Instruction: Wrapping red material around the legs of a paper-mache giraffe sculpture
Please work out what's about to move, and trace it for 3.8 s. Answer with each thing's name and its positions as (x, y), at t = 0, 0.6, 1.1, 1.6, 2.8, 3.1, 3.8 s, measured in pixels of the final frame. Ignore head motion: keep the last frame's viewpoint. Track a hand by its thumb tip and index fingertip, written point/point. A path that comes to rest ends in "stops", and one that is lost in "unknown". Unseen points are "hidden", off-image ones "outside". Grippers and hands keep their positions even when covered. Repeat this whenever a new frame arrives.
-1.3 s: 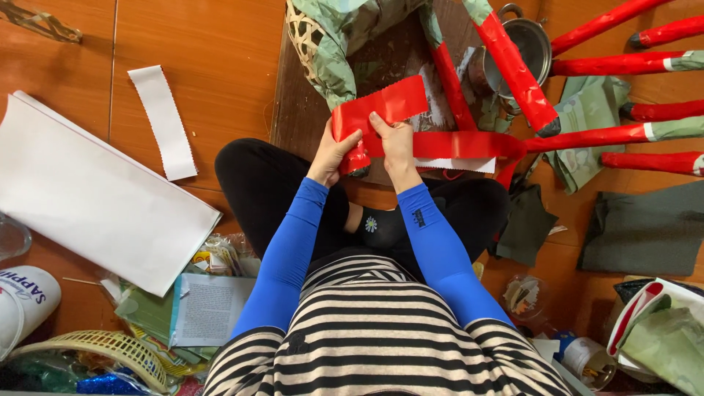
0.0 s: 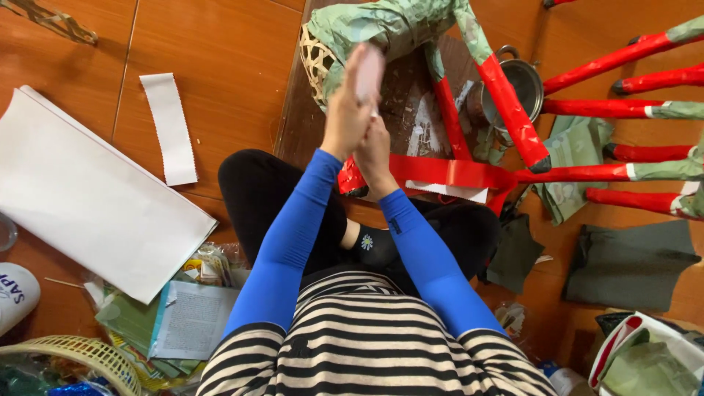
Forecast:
paper-mache giraffe with green body and red legs: (391, 31) (383, 33) (380, 16) (385, 21) (386, 27) (388, 29) outside
short red adhesive strip: (368, 75) (376, 115) (345, 109) (339, 116) (334, 114) (336, 116) hidden
left hand: (368, 96)/(349, 47) (364, 131)/(347, 118) (367, 126)/(337, 101) (323, 112)/(310, 113) (330, 94)/(294, 76) (328, 87)/(293, 65) (249, 118)/(256, 80)
right hand: (354, 126)/(351, 130) (382, 114)/(389, 118) (347, 98)/(362, 86) (353, 89)/(349, 86) (335, 112)/(346, 93) (337, 121)/(350, 101) (403, 83)/(351, 74)

